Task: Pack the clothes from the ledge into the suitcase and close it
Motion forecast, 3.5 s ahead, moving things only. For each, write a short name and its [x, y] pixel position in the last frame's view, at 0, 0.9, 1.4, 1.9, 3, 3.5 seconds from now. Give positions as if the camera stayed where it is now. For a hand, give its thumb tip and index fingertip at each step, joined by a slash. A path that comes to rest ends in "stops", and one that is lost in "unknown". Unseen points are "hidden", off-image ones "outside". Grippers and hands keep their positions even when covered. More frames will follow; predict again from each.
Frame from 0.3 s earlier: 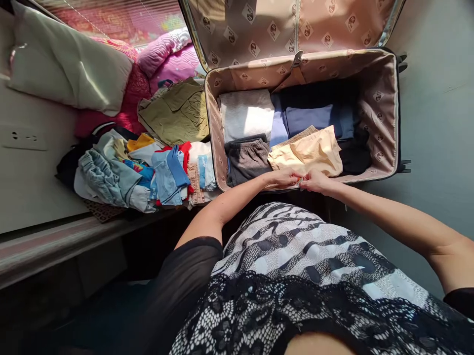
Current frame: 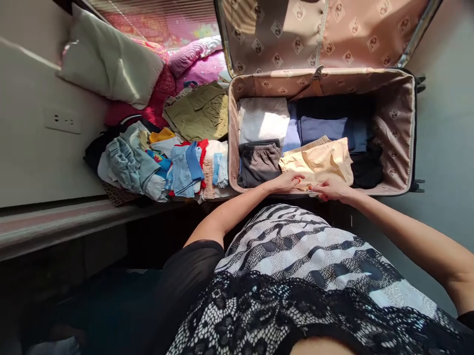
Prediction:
light blue and white folded garment: [186, 169] [184, 162] [183, 155] [177, 164] hidden [277, 140]
left hand: [298, 182]/[305, 180] [204, 170]/[190, 158] [188, 171]/[188, 161] [179, 166]/[178, 162] [232, 190]/[234, 183] [231, 185]/[235, 181]
right hand: [306, 188]/[322, 198] [254, 178]/[272, 181] [247, 179]/[263, 183] [205, 178]/[222, 178] unknown

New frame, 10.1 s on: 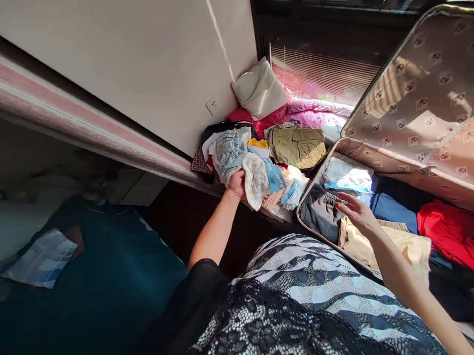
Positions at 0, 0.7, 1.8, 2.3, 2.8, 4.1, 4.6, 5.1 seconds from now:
cream and blue patterned garment: [261, 179] [453, 238] [454, 226] [451, 229] stops
olive cargo shorts: [298, 146] [298, 146] [298, 146] [298, 146] [300, 146] [300, 135] [402, 182] [387, 200]
left hand: [251, 166]/[254, 163] [347, 210]/[342, 206] [290, 156]/[284, 152] [289, 152]/[281, 144] [283, 149]/[285, 140] [295, 125]/[289, 127] [365, 161]/[364, 161] [368, 196]/[365, 183]
right hand: [333, 201]/[333, 193] [459, 242]/[448, 233] [422, 217]/[435, 218] unknown

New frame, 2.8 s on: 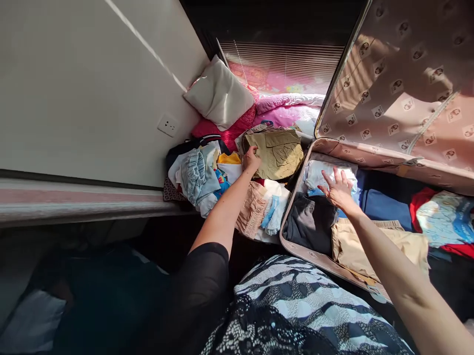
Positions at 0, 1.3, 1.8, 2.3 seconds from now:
olive cargo shorts: [276, 152] [267, 146] [385, 193] [376, 194]
left hand: [257, 159]/[257, 148] [257, 138]/[253, 139] [340, 177]/[340, 174] [356, 195]/[351, 179]

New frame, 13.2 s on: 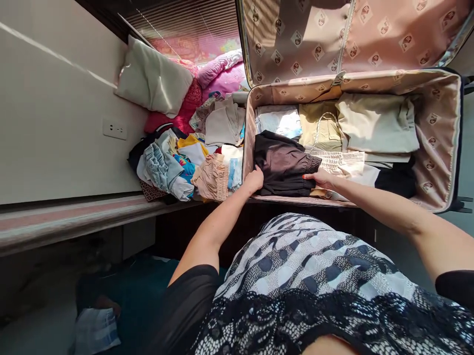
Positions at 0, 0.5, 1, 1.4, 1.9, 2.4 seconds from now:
suitcase strap with grey buckle: hidden hidden [327, 206] [321, 201] [321, 198] [323, 197]
left hand: [257, 184]/[256, 167] [270, 185]/[274, 167] [321, 208]/[328, 203] [316, 208]/[320, 201] [308, 202]/[312, 195] [308, 201]/[311, 195]

